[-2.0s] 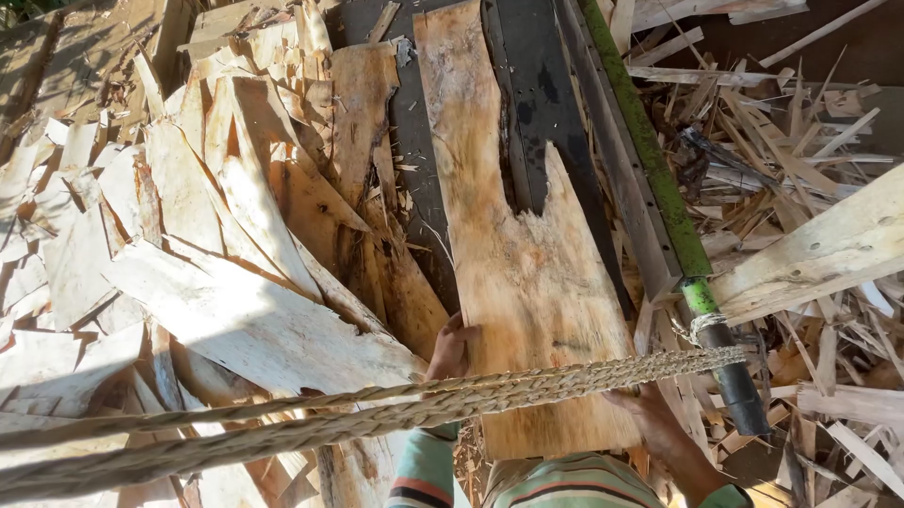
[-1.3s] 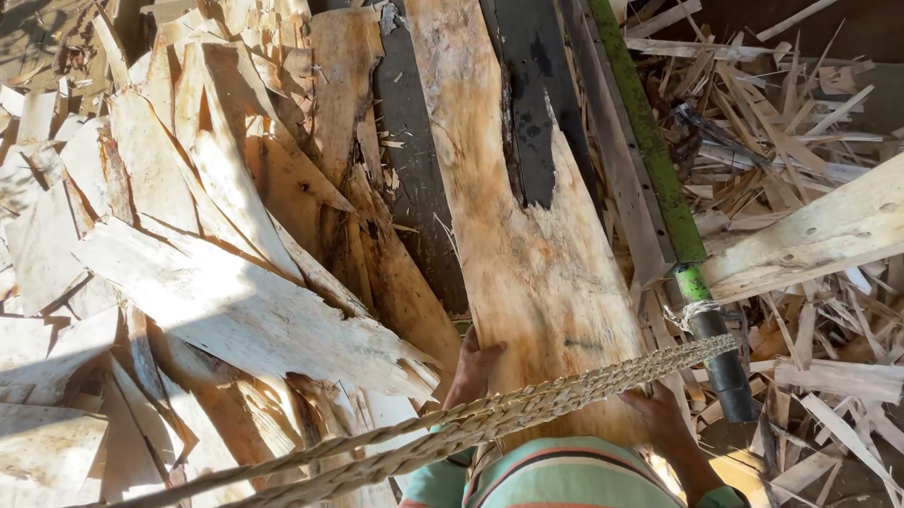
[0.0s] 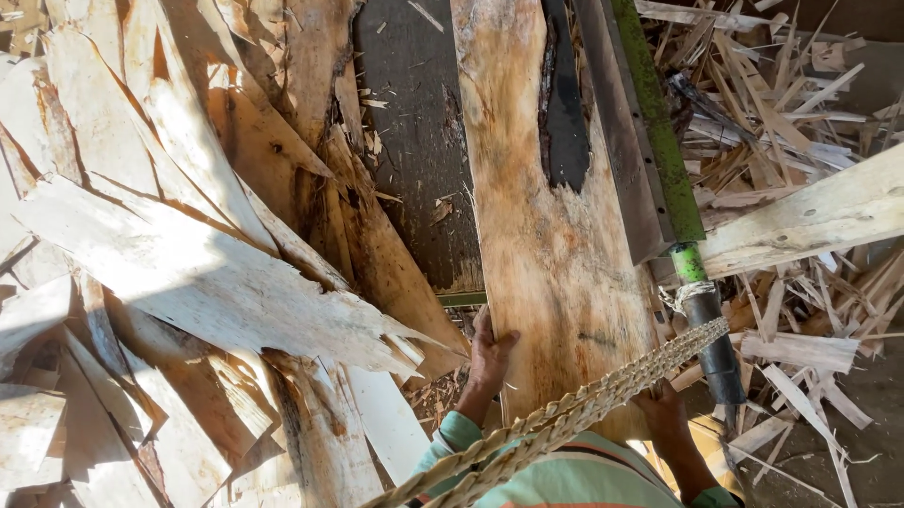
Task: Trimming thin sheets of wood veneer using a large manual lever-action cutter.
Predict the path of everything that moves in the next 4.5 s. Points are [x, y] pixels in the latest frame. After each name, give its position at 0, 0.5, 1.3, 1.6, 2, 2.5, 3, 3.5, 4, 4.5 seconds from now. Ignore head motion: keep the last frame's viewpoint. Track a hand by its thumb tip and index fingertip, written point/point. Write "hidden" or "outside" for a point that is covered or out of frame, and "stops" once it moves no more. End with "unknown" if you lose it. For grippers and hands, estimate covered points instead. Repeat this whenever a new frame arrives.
notched wood veneer sheet: [537, 219] [552, 242] [589, 285] [585, 272] [586, 266] [599, 279] [611, 281] [602, 280] [596, 280] [576, 220]
green cutter lever with blade: [655, 148] [655, 148] [655, 148] [655, 148] [686, 118] [663, 144] [662, 140] [678, 129] [685, 129] [840, 155]
left hand: [516, 336]/[500, 302] [534, 358]/[520, 330] [596, 397]/[569, 368] [596, 425]/[575, 392] [603, 415]/[591, 387] [607, 410]/[593, 382] [613, 404]/[598, 377] [617, 419]/[596, 389] [607, 412]/[587, 381] [560, 344]/[546, 312]
right hand: [633, 393]/[635, 384] [661, 415]/[662, 415] [715, 438]/[720, 421] [779, 306]/[742, 286] [700, 265]/[722, 227] [683, 278]/[704, 228] [677, 271]/[698, 224] [700, 271]/[731, 219] [707, 265]/[728, 226] [653, 365]/[644, 360]

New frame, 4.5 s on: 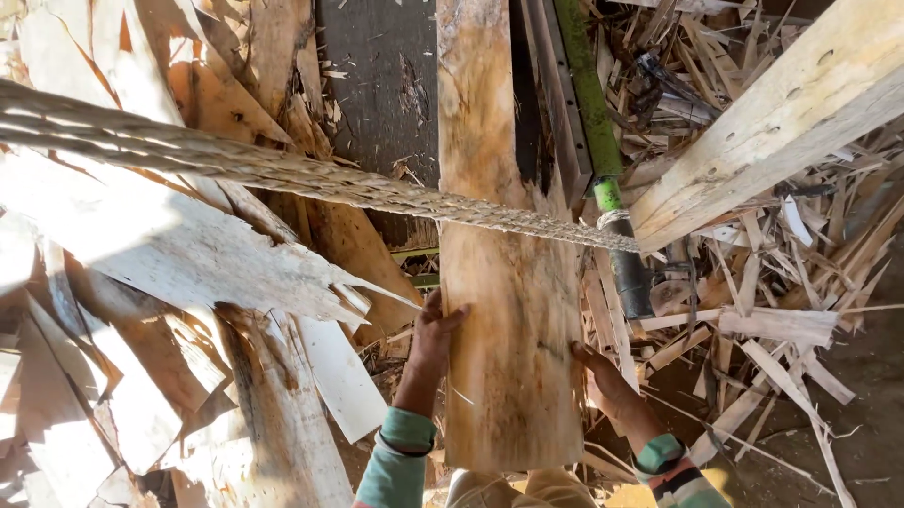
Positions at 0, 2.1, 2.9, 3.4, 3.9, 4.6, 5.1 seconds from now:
notched wood veneer sheet: [497, 198] [289, 358] [239, 449] [392, 353] [541, 286] [542, 225] [552, 205]
green cutter lever with blade: [586, 106] [586, 106] [586, 106] [586, 106] [586, 106] [586, 106] [627, 105]
left hand: [467, 307]/[460, 280] outside unknown
right hand: [574, 343]/[570, 341] [346, 348]/[346, 346] [359, 466]/[352, 479] [560, 414]/[548, 423] [687, 331]/[686, 335] [729, 268]/[710, 263] [652, 255]/[662, 224]

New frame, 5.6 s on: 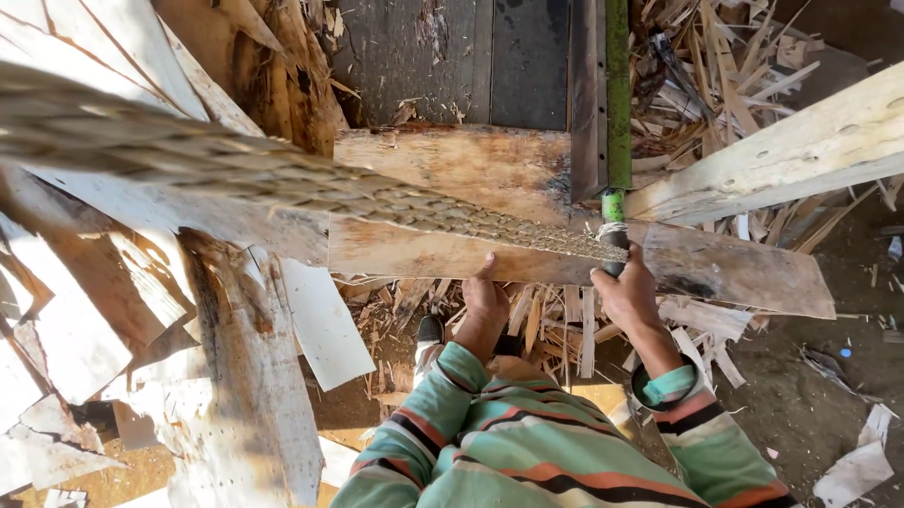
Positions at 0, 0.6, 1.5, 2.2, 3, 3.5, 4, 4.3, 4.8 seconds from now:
notched wood veneer sheet: [523, 205] [529, 208] [466, 238] [382, 222] [249, 118] [422, 140] [432, 119] [430, 28] [512, 48]
green cutter lever with blade: [614, 110] [651, 73] [627, 87] stops
left hand: [489, 253]/[502, 253] [483, 253]/[497, 254] [465, 304]/[465, 297] [358, 294]/[354, 270] outside/[69, 4] [441, 270]/[410, 240] [441, 262]/[437, 243] [452, 220]/[452, 199] [485, 242]/[455, 212]
right hand: [596, 272]/[617, 245] [626, 251]/[647, 230] [610, 291]/[616, 269] [520, 261]/[523, 251] [482, 273]/[489, 271] [469, 145]/[485, 115] [443, 318]/[472, 262] [431, 328]/[462, 243] [543, 274]/[543, 248]

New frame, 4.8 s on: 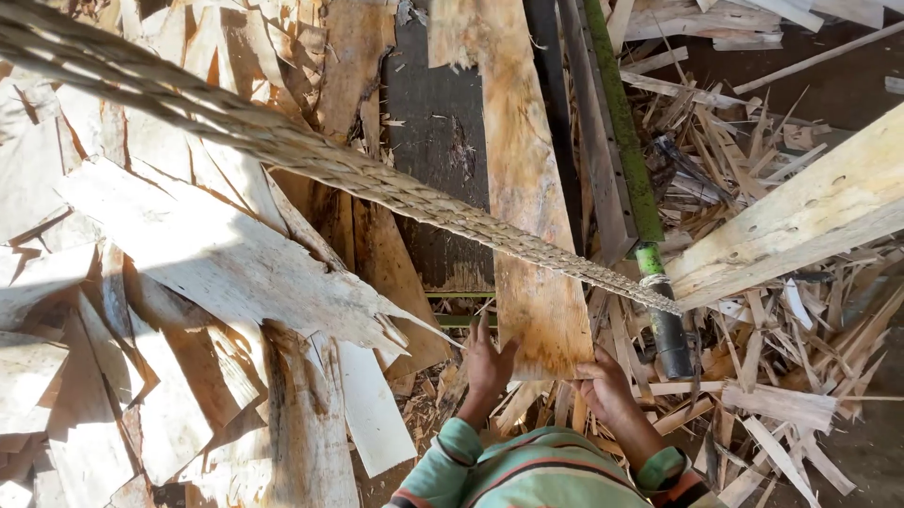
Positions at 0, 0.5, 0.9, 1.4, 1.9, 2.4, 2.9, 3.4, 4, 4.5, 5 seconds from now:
notched wood veneer sheet: [525, 176] [526, 182] [548, 172] [545, 135] [533, 146] [526, 168] [530, 172] [520, 166] [527, 133] [536, 140] [538, 145]
green cutter lever with blade: [621, 148] [621, 148] [620, 141] [618, 132] [609, 124] [599, 115] [583, 136] [582, 142] [593, 152] [600, 154] [603, 164]
left hand: [521, 336]/[491, 310] [524, 357]/[511, 323] [539, 353]/[522, 322] [532, 283]/[520, 266] [526, 311]/[522, 295] [515, 368]/[521, 372] [523, 347]/[521, 329] [511, 315]/[502, 285] [516, 258]/[504, 235] stops
right hand: [579, 362]/[576, 337] [641, 348]/[633, 332] [633, 342]/[645, 313] [631, 329]/[661, 276] [630, 316]/[651, 264] [628, 307]/[650, 258] [611, 324]/[637, 275] [611, 333]/[637, 281] [617, 335]/[649, 286] [611, 347]/[647, 300] [606, 350]/[638, 308]

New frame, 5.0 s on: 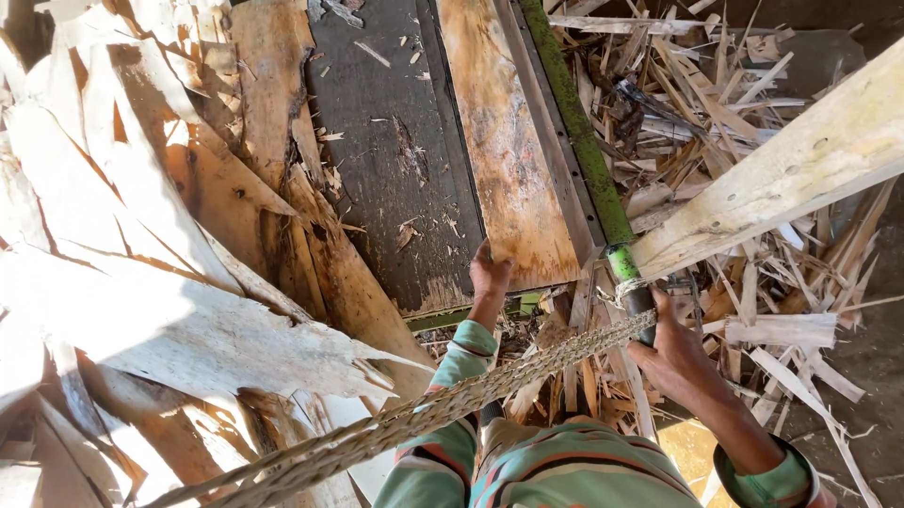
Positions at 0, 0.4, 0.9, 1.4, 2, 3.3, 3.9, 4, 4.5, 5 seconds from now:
notched wood veneer sheet: [500, 127] [502, 119] [499, 105] [495, 107] [492, 150] [496, 160] [508, 150] [500, 144] [491, 117] [492, 93]
green cutter lever with blade: [579, 141] [577, 128] [574, 108] [556, 134] [586, 125] [591, 108] [591, 108] [588, 108] [574, 102] [568, 103]
left hand: [511, 257]/[492, 236] [510, 260]/[486, 240] [517, 249]/[490, 233] [515, 257]/[493, 233] [495, 303]/[493, 298] [526, 340]/[529, 322] [540, 319]/[512, 290] [536, 308]/[506, 279] [522, 261]/[506, 249] [524, 252]/[497, 230]
right hand: [631, 344]/[654, 290] [634, 345]/[653, 282] [644, 327]/[662, 265] [616, 341]/[626, 318] [644, 320]/[645, 299] [585, 356]/[580, 339] [767, 310]/[816, 276] [704, 314]/[735, 275] [647, 326]/[658, 277] [636, 327]/[649, 279]

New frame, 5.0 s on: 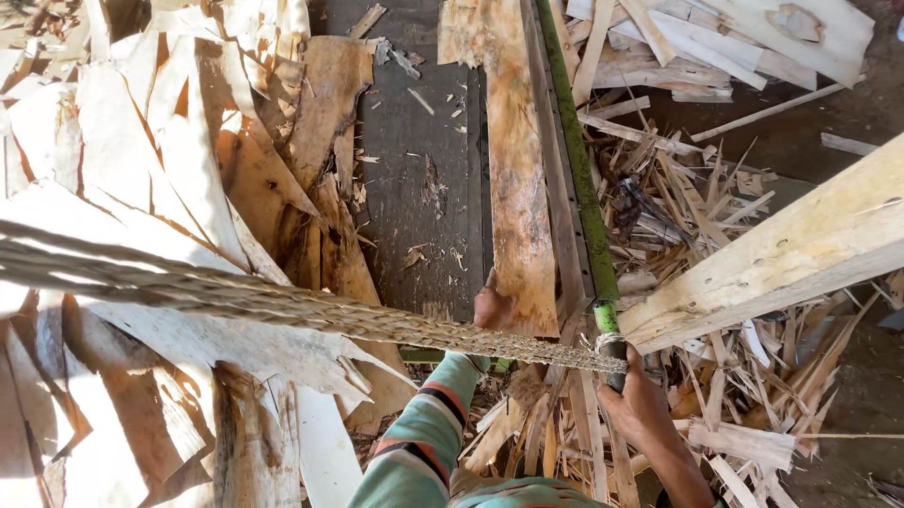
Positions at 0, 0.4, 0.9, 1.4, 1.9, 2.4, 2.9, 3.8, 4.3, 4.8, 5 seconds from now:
notched wood veneer sheet: [518, 155] [512, 173] [510, 188] [513, 192] [504, 212] [489, 251] [474, 235] [493, 240] [506, 224] [491, 174] [488, 205]
green cutter lever with blade: [581, 176] [567, 188] [570, 200] [567, 207] [573, 227] [530, 229] stops
left hand: [514, 300]/[495, 275] [514, 296]/[488, 268] [514, 297]/[486, 269] [515, 290]/[488, 266] [496, 334]/[488, 320] [482, 380]/[462, 380] [463, 373]/[471, 370] [490, 329]/[491, 301] [489, 307]/[484, 282] [500, 337]/[489, 310] [486, 357]/[487, 345]
right hand: [602, 385]/[621, 344] [596, 387]/[615, 351] [601, 386]/[619, 361] [591, 382]/[603, 372] [615, 383]/[614, 356] [532, 359]/[529, 360] [590, 454]/[609, 451] unknown

